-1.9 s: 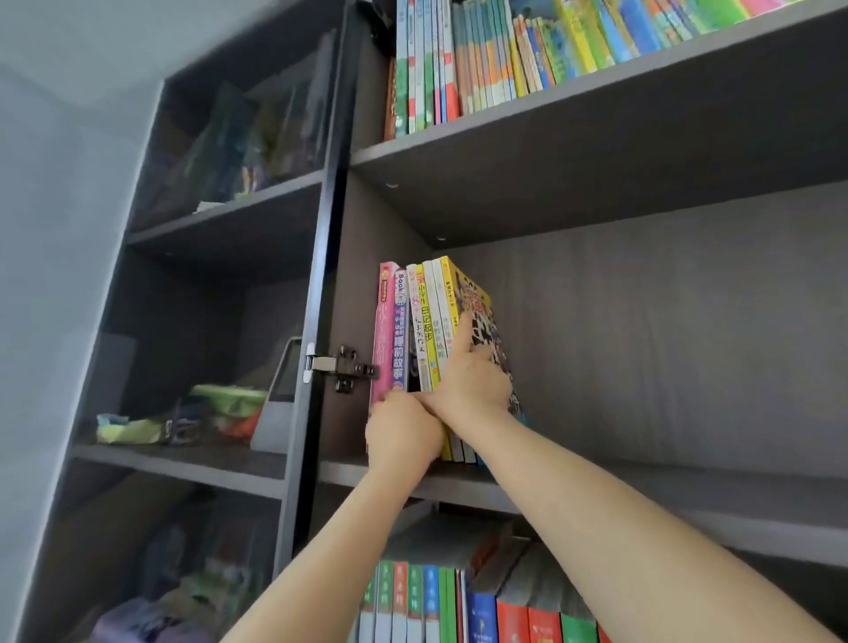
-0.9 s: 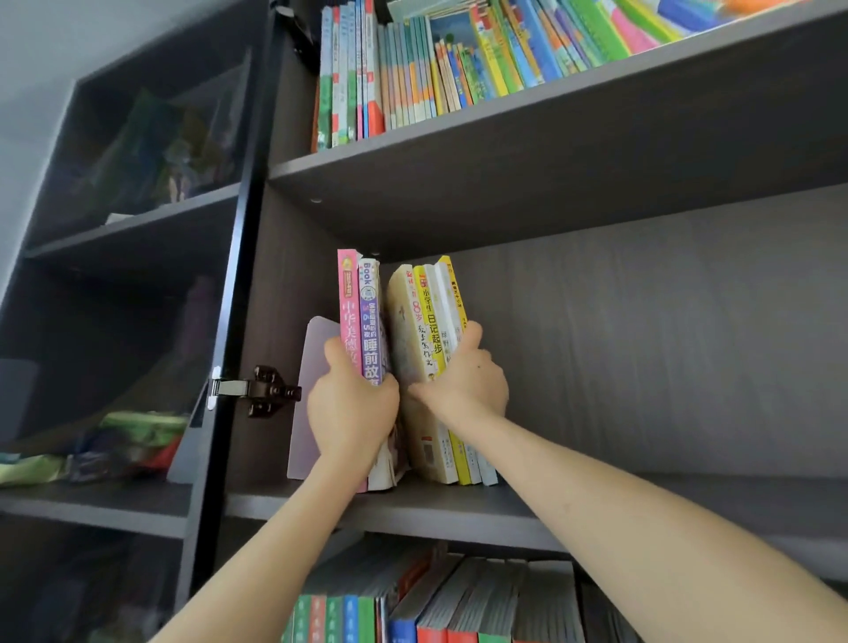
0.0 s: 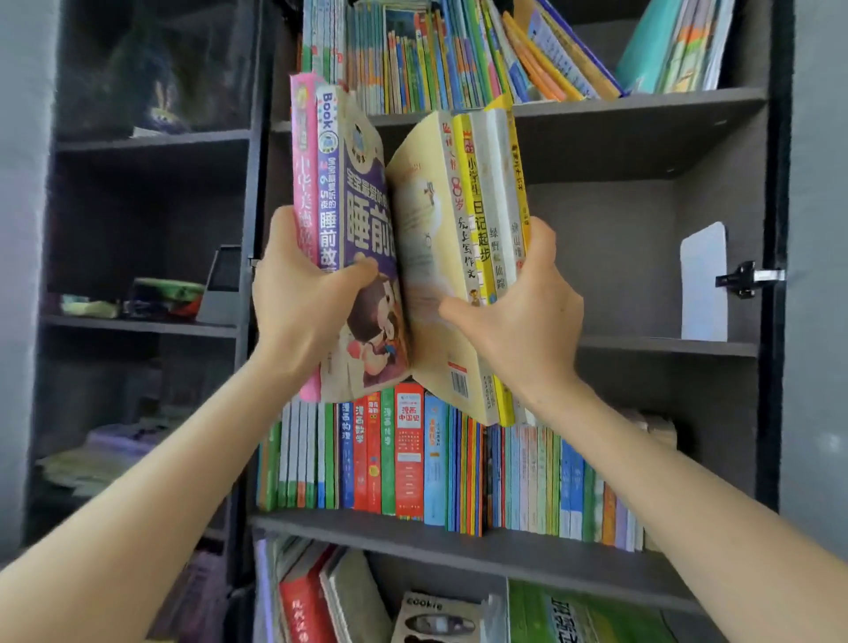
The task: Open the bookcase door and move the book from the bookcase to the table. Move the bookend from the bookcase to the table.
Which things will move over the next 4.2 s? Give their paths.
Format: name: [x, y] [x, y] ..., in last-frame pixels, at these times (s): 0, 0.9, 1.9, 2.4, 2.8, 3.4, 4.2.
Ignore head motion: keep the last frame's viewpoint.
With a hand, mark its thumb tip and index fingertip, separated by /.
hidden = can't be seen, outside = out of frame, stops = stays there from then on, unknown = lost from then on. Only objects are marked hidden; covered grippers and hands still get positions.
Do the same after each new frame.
pink and purple storybooks: [342, 239] hidden outside outside outside outside hidden
bunch of yellow and white books: [466, 259] hidden outside outside outside outside hidden

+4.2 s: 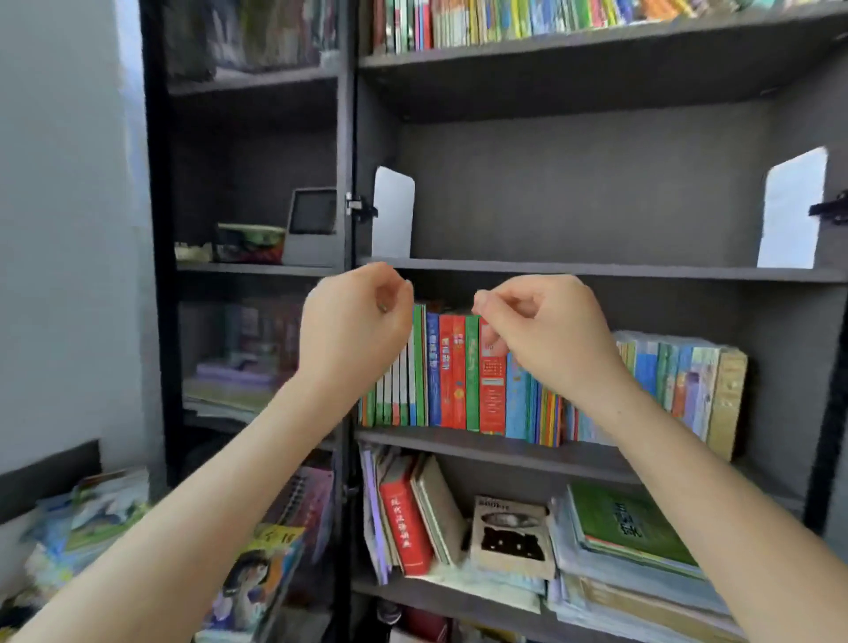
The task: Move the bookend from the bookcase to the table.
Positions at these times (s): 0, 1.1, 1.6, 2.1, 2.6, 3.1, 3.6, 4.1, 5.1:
white metal bookend: [392, 215] [401, 221] [499, 213] [623, 216] [614, 216] [608, 218] [605, 207] [608, 204] hidden
white metal bookend: [791, 212] [791, 212] [791, 212] [791, 212] [722, 208] [703, 210] [700, 189] [776, 168] outside
left hand: [406, 280]/[406, 298] [396, 179]/[392, 167] [485, 146]/[481, 137] [601, 190]/[598, 200] [598, 185]/[591, 196] [590, 196]/[590, 199] [597, 188]/[602, 186] [595, 177]/[606, 178] unknown
right hand: [477, 292]/[475, 326] [484, 250]/[480, 251] [523, 185]/[544, 186] [686, 186]/[692, 187] [787, 191]/[817, 174] [766, 204]/[768, 201] [773, 153]/[782, 171] [819, 114]/[810, 126] outside

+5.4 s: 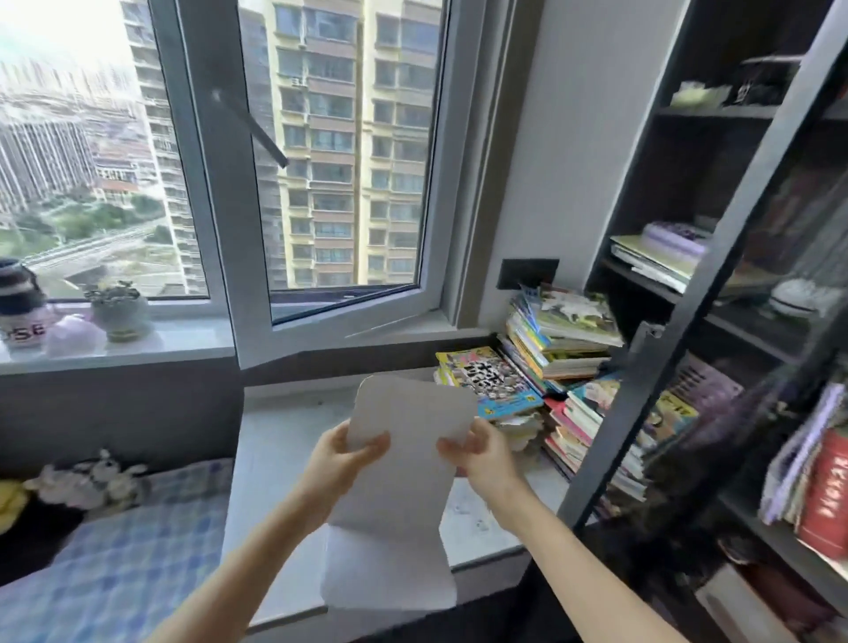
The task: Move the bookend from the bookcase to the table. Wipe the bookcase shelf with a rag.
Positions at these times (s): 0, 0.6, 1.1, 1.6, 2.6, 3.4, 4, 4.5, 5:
white metal bookend: [395, 491] [453, 399] [628, 355] [640, 382] [607, 374] stops
white metal bookend: [400, 488] [455, 397] [630, 352] [644, 380] [610, 375] stops
left hand: [396, 438]/[392, 431] [452, 349]/[454, 344] [497, 313]/[500, 310] [522, 323]/[528, 319] [671, 430]/[674, 441] unknown
right hand: [436, 449]/[439, 429] [476, 362]/[480, 363] [633, 330]/[636, 343] [631, 362]/[649, 373] [638, 483]/[624, 484] unknown

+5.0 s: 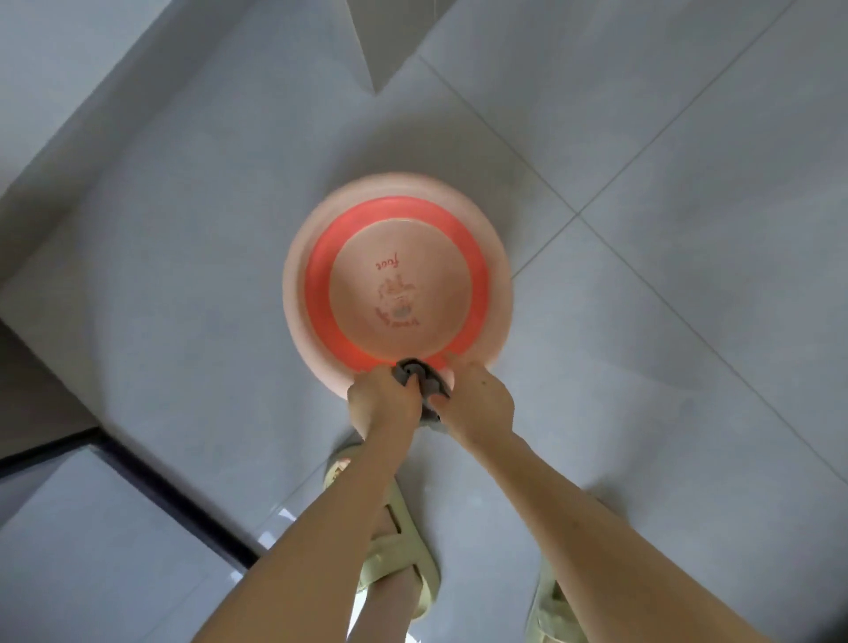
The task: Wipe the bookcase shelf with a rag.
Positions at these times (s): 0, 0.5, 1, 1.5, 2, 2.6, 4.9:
gray rag: [421, 388] [392, 464] hidden hidden hidden hidden hidden
left hand: [411, 371]/[399, 383] [325, 508]/[367, 445] unknown
right hand: [439, 388]/[440, 368] [402, 505]/[415, 492] unknown

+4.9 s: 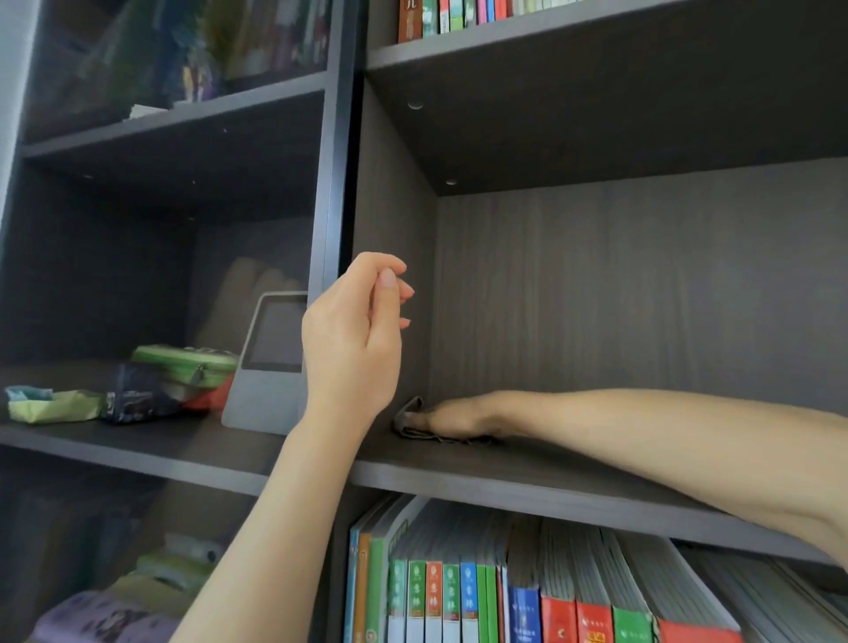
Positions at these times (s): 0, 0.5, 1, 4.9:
gray rag: [421, 424] [438, 423] [454, 422] hidden
left hand: [383, 267]/[405, 265] [407, 310]/[416, 304] [391, 322]/[401, 317] outside

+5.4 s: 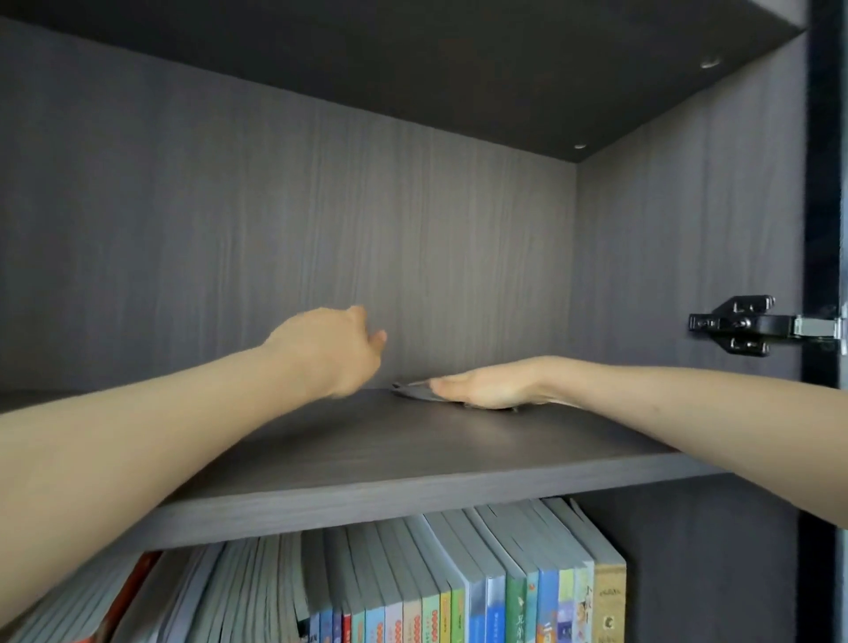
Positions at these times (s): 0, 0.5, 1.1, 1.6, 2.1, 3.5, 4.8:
gray rag: hidden [594, 402] [345, 236] [173, 138] outside [96, 277] [399, 326]
left hand: [380, 328]/[354, 333] [399, 399]/[372, 415] outside/[23, 207] outside outside outside [230, 250]/[286, 209]

